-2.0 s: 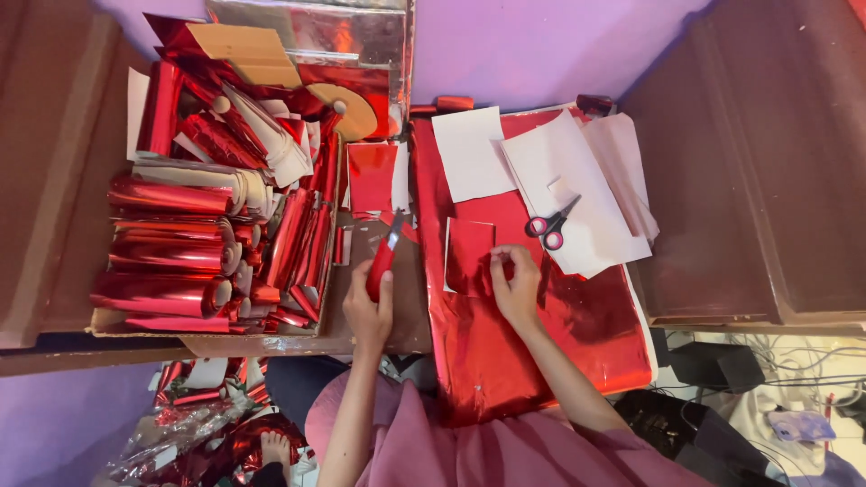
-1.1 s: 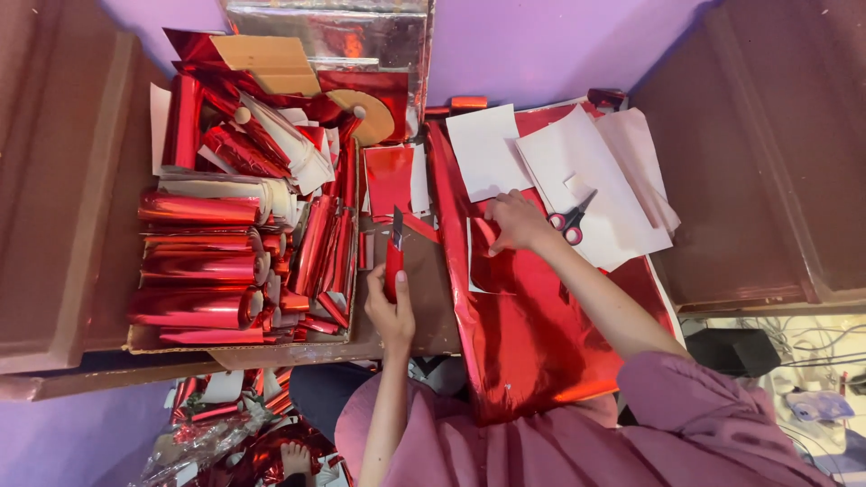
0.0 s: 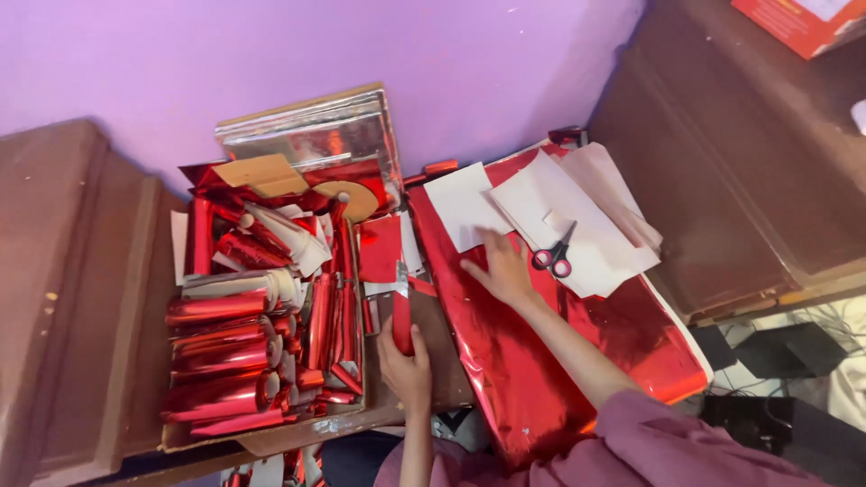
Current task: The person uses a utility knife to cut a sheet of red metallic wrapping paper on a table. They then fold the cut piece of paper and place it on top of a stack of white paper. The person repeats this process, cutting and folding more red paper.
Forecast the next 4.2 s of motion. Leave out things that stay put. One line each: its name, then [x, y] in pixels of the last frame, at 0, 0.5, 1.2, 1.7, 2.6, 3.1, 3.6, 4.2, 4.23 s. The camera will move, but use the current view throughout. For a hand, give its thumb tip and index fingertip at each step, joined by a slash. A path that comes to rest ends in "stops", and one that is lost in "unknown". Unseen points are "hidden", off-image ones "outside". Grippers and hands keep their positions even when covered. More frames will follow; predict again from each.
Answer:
red utility knife: [402, 311] [424, 308] stops
small white-backed red foil sheet: [467, 206] [499, 261] [500, 332] [500, 309] [494, 318] [508, 311] stops
left hand: [413, 328]/[391, 318] [431, 336]/[417, 314] [486, 318]/[467, 293] [470, 298]/[464, 285] [479, 320]/[463, 318] [515, 337]/[504, 305] [517, 336]/[506, 303] [514, 339]/[498, 301] [514, 338]/[499, 301]
right hand: [462, 261]/[477, 229] [497, 303]/[496, 289] [528, 297]/[495, 304] [510, 312]/[517, 318] [518, 312]/[516, 300] [524, 301]/[519, 292] [525, 303]/[521, 291] [508, 319]/[502, 310] [508, 320]/[502, 311]

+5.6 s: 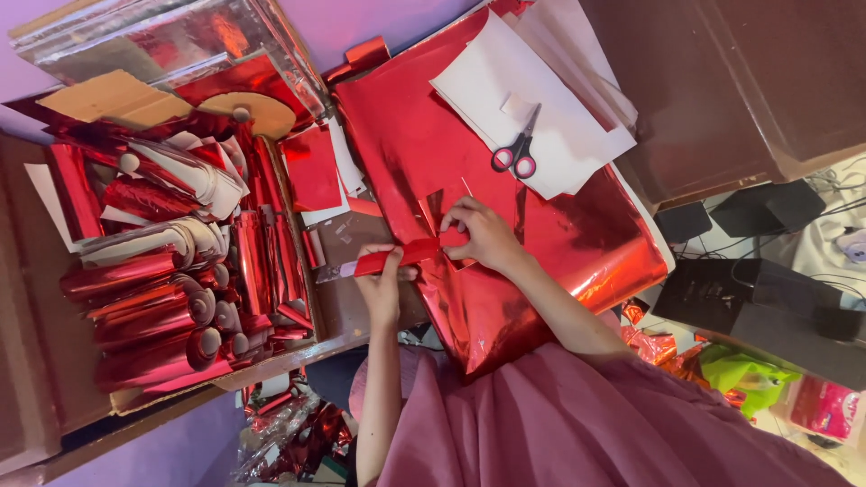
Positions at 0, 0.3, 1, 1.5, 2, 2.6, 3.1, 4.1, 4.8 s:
red utility knife: [395, 257] [371, 241] [376, 252] [377, 234] [374, 228] [393, 268] [383, 248] [356, 299] [404, 290]
left hand: [398, 249]/[391, 248] [385, 226]/[379, 227] [391, 239]/[385, 239] [389, 221]/[384, 222] [385, 215]/[378, 218] [405, 256]/[405, 259] [394, 236]/[396, 238] [368, 287]/[367, 286] [396, 293]/[407, 277]
right hand: [448, 253]/[447, 232] [450, 254]/[448, 232] [447, 254]/[433, 213] [445, 254]/[431, 211] [447, 254]/[433, 210] [455, 231]/[432, 209] [454, 232]/[433, 210] [451, 260]/[436, 234] [444, 245]/[429, 221]

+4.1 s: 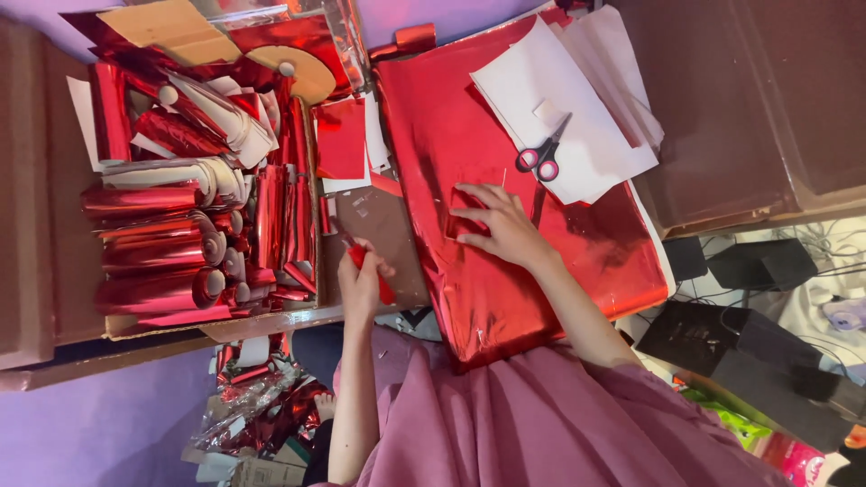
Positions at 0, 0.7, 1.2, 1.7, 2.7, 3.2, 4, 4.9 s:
red utility knife: [364, 265] [413, 264] [401, 259] [408, 260] [403, 259] [404, 257] [399, 256] [387, 250]
small white-backed red foil sheet: [476, 206] [467, 207] [468, 206] [475, 208] [473, 202] [471, 201] [447, 197] [438, 190]
left hand: [376, 256]/[377, 255] [404, 266]/[417, 253] [415, 257]/[412, 245] [432, 252]/[424, 236] [424, 248]/[421, 234] [427, 246]/[423, 233] [422, 243]/[421, 223] [412, 228]/[410, 217]
right hand: [463, 244]/[452, 217] [458, 228]/[448, 203] [458, 226]/[450, 205] [450, 218]/[453, 207] [446, 230]/[448, 195] [448, 234]/[447, 199] [433, 223]/[427, 207] [419, 224]/[411, 184]

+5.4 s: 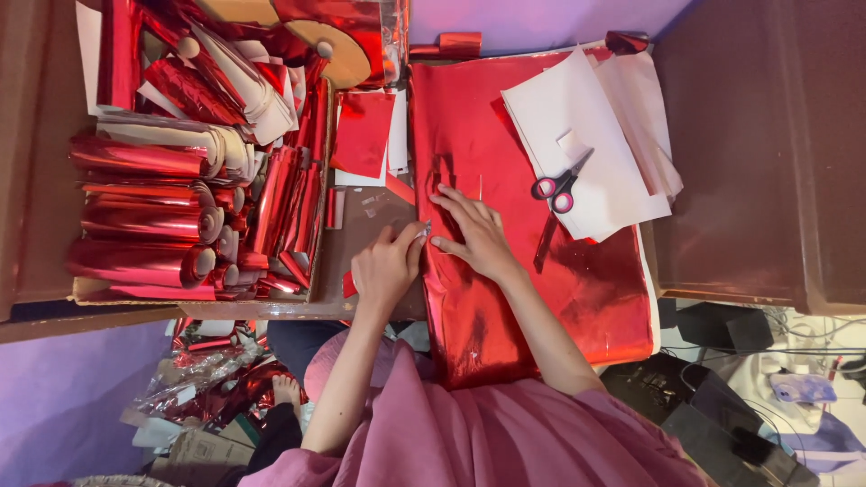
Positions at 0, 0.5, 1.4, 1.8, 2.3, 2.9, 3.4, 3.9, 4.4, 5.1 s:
red utility knife: [392, 257] [394, 250] [393, 242] [392, 234] [394, 234] [397, 228] [399, 214] [400, 177] [410, 228] [354, 180]
small white-backed red foil sheet: [456, 211] [457, 209] [454, 212] [454, 209] [456, 212] [459, 211] [458, 211] [459, 212] [451, 209] [382, 155]
left hand: [424, 239]/[423, 230] [425, 232]/[424, 224] [422, 226]/[426, 217] [425, 220]/[424, 213] [421, 220]/[422, 216] [423, 211]/[422, 208] [425, 198]/[424, 195] [423, 162]/[422, 159] [435, 232]/[422, 236] [383, 175]/[361, 175]
right hand: [430, 242]/[430, 198] [430, 242]/[430, 198] [433, 242]/[435, 207] [435, 239]/[438, 208] [433, 240]/[438, 201] [432, 238]/[435, 199] [432, 239]/[434, 199] [432, 241]/[434, 198] [477, 209]/[487, 182] [477, 213]/[489, 185]

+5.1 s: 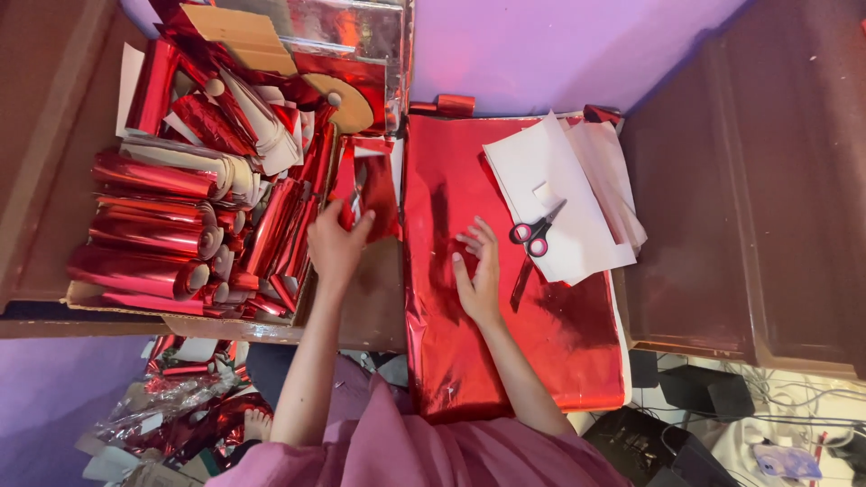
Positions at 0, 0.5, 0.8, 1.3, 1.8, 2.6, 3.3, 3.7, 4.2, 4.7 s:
red utility knife: [346, 216] [364, 220] [371, 261] [368, 258] [355, 261] [347, 317] stops
small white-backed red foil sheet: [375, 196] [366, 178] stops
large white-backed red foil sheet: [556, 200] [556, 200] [556, 200] [564, 205] [614, 125] [449, 238] [447, 246] [437, 229] [448, 233] [459, 235]
left hand: [373, 213]/[353, 211] [375, 217]/[360, 199] [381, 259]/[371, 249] [388, 257]/[373, 235] [375, 253]/[366, 239] [397, 268]/[418, 253] [403, 278]/[394, 273] [405, 276]/[388, 287] [412, 282]/[374, 240] [422, 240]/[426, 177]
right hand: [456, 254]/[468, 229] [457, 255]/[469, 235] [458, 257]/[459, 244] [572, 226]/[591, 206] [670, 168]/[674, 172] [494, 263]/[518, 222] [476, 282]/[474, 268] [470, 276]/[480, 275] [486, 268]/[492, 252] [511, 252]/[503, 220]

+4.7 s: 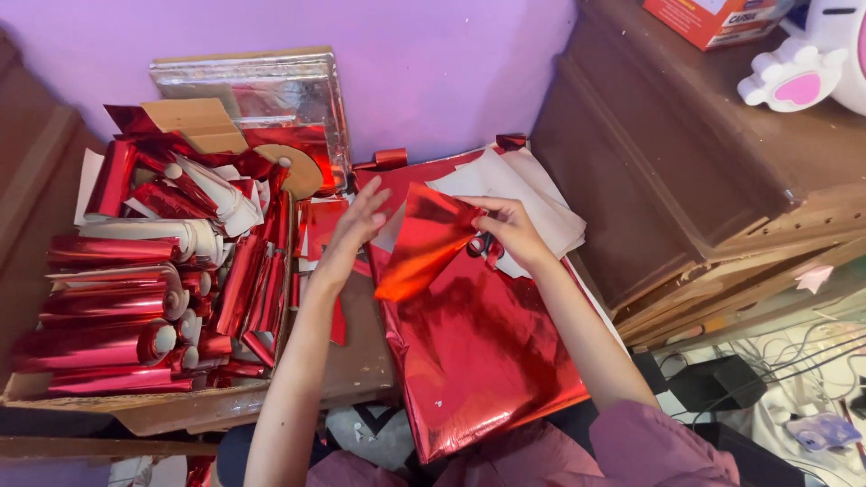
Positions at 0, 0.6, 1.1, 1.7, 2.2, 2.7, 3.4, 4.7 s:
large white-backed red foil sheet: [424, 239] [429, 216] [478, 215] [469, 192] [441, 204] [434, 218] [430, 214] [421, 264]
left hand: [387, 218]/[379, 179] [415, 208]/[413, 200] [459, 216]/[457, 210] [400, 179]/[390, 169] [405, 194]/[402, 185] [397, 201]/[393, 198] [389, 201]/[388, 202] [402, 240]/[405, 234]
right hand: [471, 221]/[455, 195] [541, 168]/[533, 158] [524, 157]/[478, 156] [482, 181]/[487, 174] [471, 200]/[472, 187] [468, 210]/[470, 194] [469, 223]/[470, 189] [478, 254]/[477, 240]

